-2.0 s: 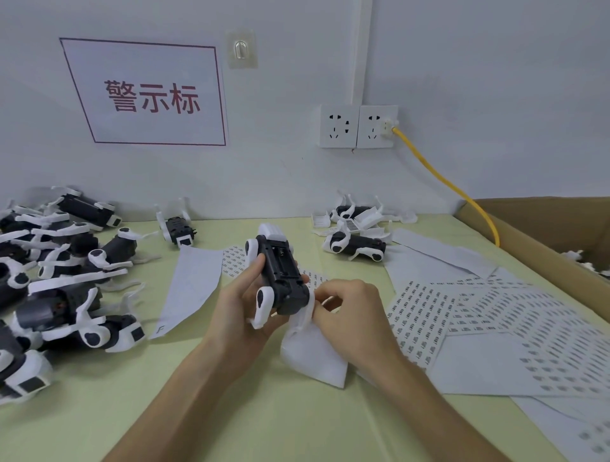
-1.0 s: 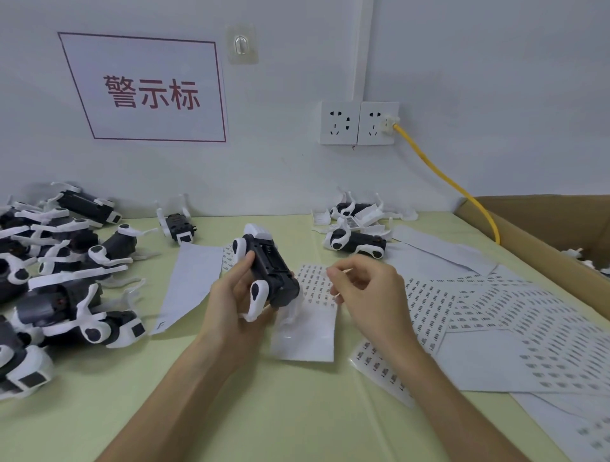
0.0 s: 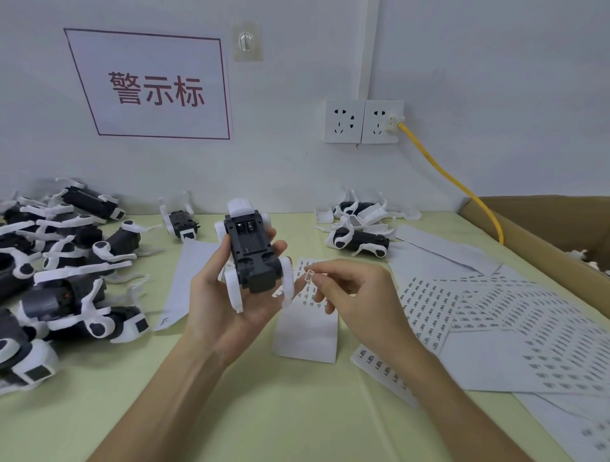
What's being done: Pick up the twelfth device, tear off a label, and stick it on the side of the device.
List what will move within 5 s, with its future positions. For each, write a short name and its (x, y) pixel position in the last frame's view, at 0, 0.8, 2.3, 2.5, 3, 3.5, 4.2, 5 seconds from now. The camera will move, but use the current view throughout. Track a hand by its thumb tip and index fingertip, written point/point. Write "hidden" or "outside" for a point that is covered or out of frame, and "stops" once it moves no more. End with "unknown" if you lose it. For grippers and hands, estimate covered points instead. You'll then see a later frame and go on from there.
black and white robot dog toy: (252, 251) (261, 253) (261, 250) (259, 248) (271, 238) (269, 238) (268, 238) (262, 239)
small white label sticker: (309, 274) (309, 282) (320, 268) (311, 254) (284, 244) (285, 244) (285, 245) (281, 248)
left hand: (241, 232)/(271, 226) (248, 236)/(283, 236) (251, 245)/(260, 243) (260, 247)/(273, 242) (272, 241)/(294, 249) (285, 248)/(285, 254) (282, 242)/(285, 250) (278, 250)/(261, 267)
right hand: (317, 275)/(307, 270) (313, 282)/(313, 282) (321, 269)/(321, 272) (319, 265)/(309, 260) (292, 291)/(274, 252) (294, 292)/(276, 251) (292, 292)/(274, 252) (294, 292)/(271, 255)

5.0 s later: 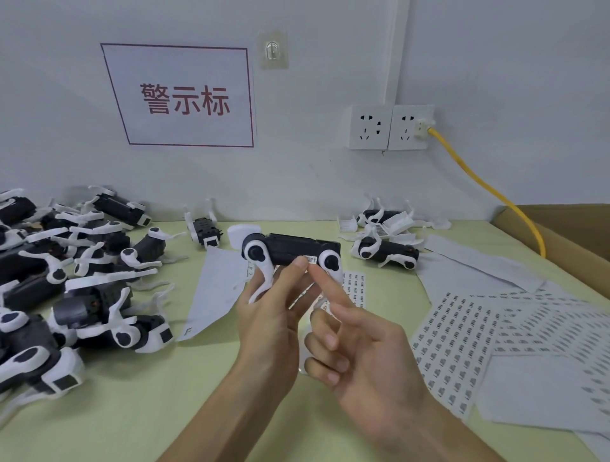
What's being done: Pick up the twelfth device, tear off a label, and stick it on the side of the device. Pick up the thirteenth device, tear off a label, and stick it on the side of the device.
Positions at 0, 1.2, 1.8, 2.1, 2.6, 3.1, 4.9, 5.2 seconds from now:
black and white robot dog toy: (291, 251) (285, 246) (310, 249) (306, 249) (307, 253) (335, 264) hidden hidden
black and white robot dog toy: (122, 335) (122, 335) (122, 335) (122, 335) (122, 335) (122, 335) (102, 312) (213, 252)
black and white robot dog toy: (90, 307) (90, 307) (90, 307) (90, 307) (90, 307) (90, 307) (90, 307) (234, 296)
left hand: (308, 262)/(290, 279) (295, 254)/(297, 257) (324, 261)/(328, 256) (316, 256)/(325, 259) (320, 262)/(326, 263) (303, 276)/(324, 285) unknown
right hand: (326, 308)/(301, 267) (366, 286)/(343, 269) (342, 276)/(342, 255) (339, 277)/(339, 255) (333, 280)/(330, 265) (362, 270)/(341, 283) (142, 317)/(135, 301) (229, 215)/(242, 210)

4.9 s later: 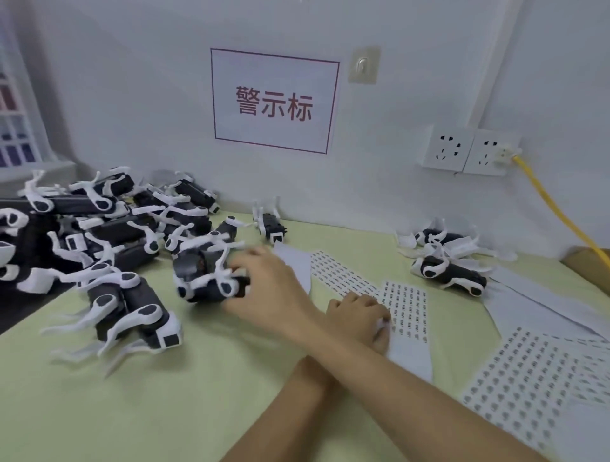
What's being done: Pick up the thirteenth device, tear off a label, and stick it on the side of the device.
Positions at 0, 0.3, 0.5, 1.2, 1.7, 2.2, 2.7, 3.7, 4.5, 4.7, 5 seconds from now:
black and white robot dog toy: (212, 286) (318, 249) (396, 210) (467, 334) (457, 312) (474, 330) (449, 301) (395, 275) (418, 290) (434, 294) (445, 300)
black and white robot dog toy: (198, 261) (327, 292) (331, 265) stops
partly used white label sheet: (408, 329) (408, 329) (408, 329) (408, 329) (408, 329) (408, 329) (408, 329) (403, 331) (440, 319) (438, 320) (445, 322)
right hand: (230, 296)/(225, 281) (322, 216)/(333, 214) (408, 210)/(396, 227) (444, 282)/(428, 274) (431, 302)/(438, 279) (458, 294)/(445, 298) (448, 302)/(437, 281) (416, 339)/(416, 310) (448, 317)/(448, 287) (451, 314)/(444, 284) (436, 303)/(441, 281)

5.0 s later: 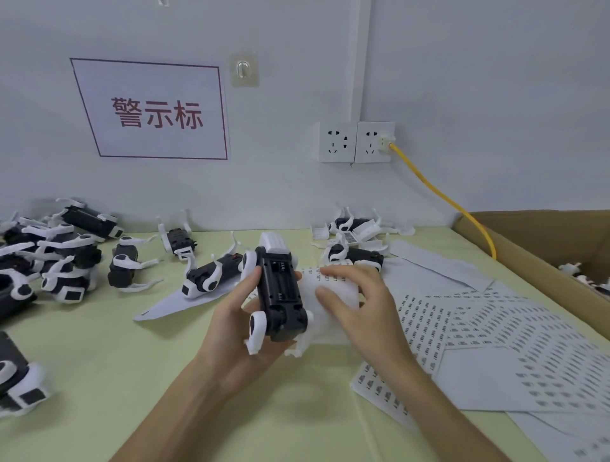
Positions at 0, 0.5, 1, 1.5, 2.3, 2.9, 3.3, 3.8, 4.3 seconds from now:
black and white robot dog toy: (280, 293) (297, 305) (301, 309) (303, 314) (301, 314) (302, 316) (279, 295) (233, 263) (258, 276)
partly used white label sheet: (329, 307) (338, 321) (337, 331) (336, 334) (335, 341) (337, 340) (266, 329) (280, 349) (280, 349)
small white label sticker: hidden hidden hidden hidden hidden hidden (334, 282) (328, 281) (319, 287)
left hand: (274, 266)/(302, 275) (291, 283)/(321, 293) (295, 285)/(325, 292) (298, 290)/(322, 301) (294, 291)/(312, 297) (300, 298)/(315, 305) (283, 280)/(292, 275) (215, 250)/(229, 250) (242, 250)/(282, 258)
right hand: (319, 291)/(321, 270) (317, 293)/(323, 278) (317, 289)/(322, 290) (331, 290)/(327, 298) (316, 302)/(316, 306) (328, 298)/(321, 306) (340, 286)/(334, 287) (329, 279)/(332, 285) (320, 282)/(326, 294)

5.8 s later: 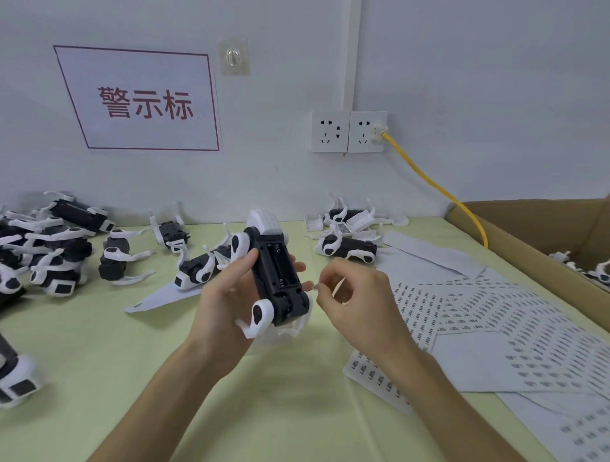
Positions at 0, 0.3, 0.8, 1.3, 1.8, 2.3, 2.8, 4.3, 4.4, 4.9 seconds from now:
black and white robot dog toy: (274, 272) (275, 273) (270, 269) (269, 271) (254, 253) (262, 250) (263, 249) (255, 247) stops
small white label sticker: (315, 286) (313, 284) (310, 282) (324, 266) (285, 251) (277, 257) (278, 258) (275, 258) stops
left hand: (253, 247)/(286, 247) (255, 247)/(289, 248) (250, 246)/(285, 243) (253, 248)/(281, 243) (250, 253)/(263, 254) (266, 253)/(272, 258) (279, 263)/(268, 261) (271, 258)/(251, 279) (269, 257)/(248, 277) (265, 257)/(237, 291)
right hand: (321, 288)/(321, 291) (319, 283)/(318, 286) (315, 280)/(310, 281) (324, 266)/(325, 269) (310, 292)/(278, 259) (293, 303)/(266, 266) (293, 298)/(269, 265) (297, 293)/(264, 264) stops

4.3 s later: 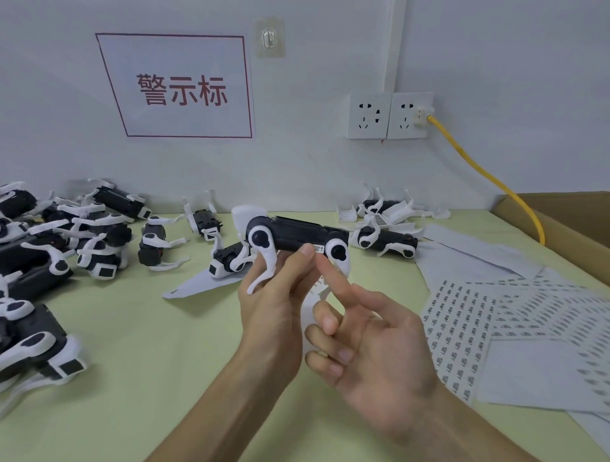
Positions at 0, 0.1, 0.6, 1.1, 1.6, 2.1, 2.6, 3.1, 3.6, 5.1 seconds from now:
black and white robot dog toy: (296, 236) (296, 236) (293, 237) (287, 237) (301, 244) (303, 244) (308, 249) (309, 251) (316, 248) (486, 216)
left hand: (313, 249)/(291, 271) (311, 248)/(289, 269) (305, 248)/(277, 283) (302, 245)/(299, 258) (325, 254)/(316, 275) (310, 239)/(323, 252) (330, 257)/(319, 263) (321, 263)/(324, 252) (327, 260)/(334, 247) (310, 295)/(328, 295)
right hand: (344, 288)/(306, 255) (346, 288)/(305, 255) (351, 285)/(302, 257) (354, 284)/(336, 276) (335, 271)/(343, 236) (336, 273)/(344, 237) (336, 272)/(346, 236) (328, 280)/(334, 261) (329, 278)/(348, 252) (521, 219)/(477, 232)

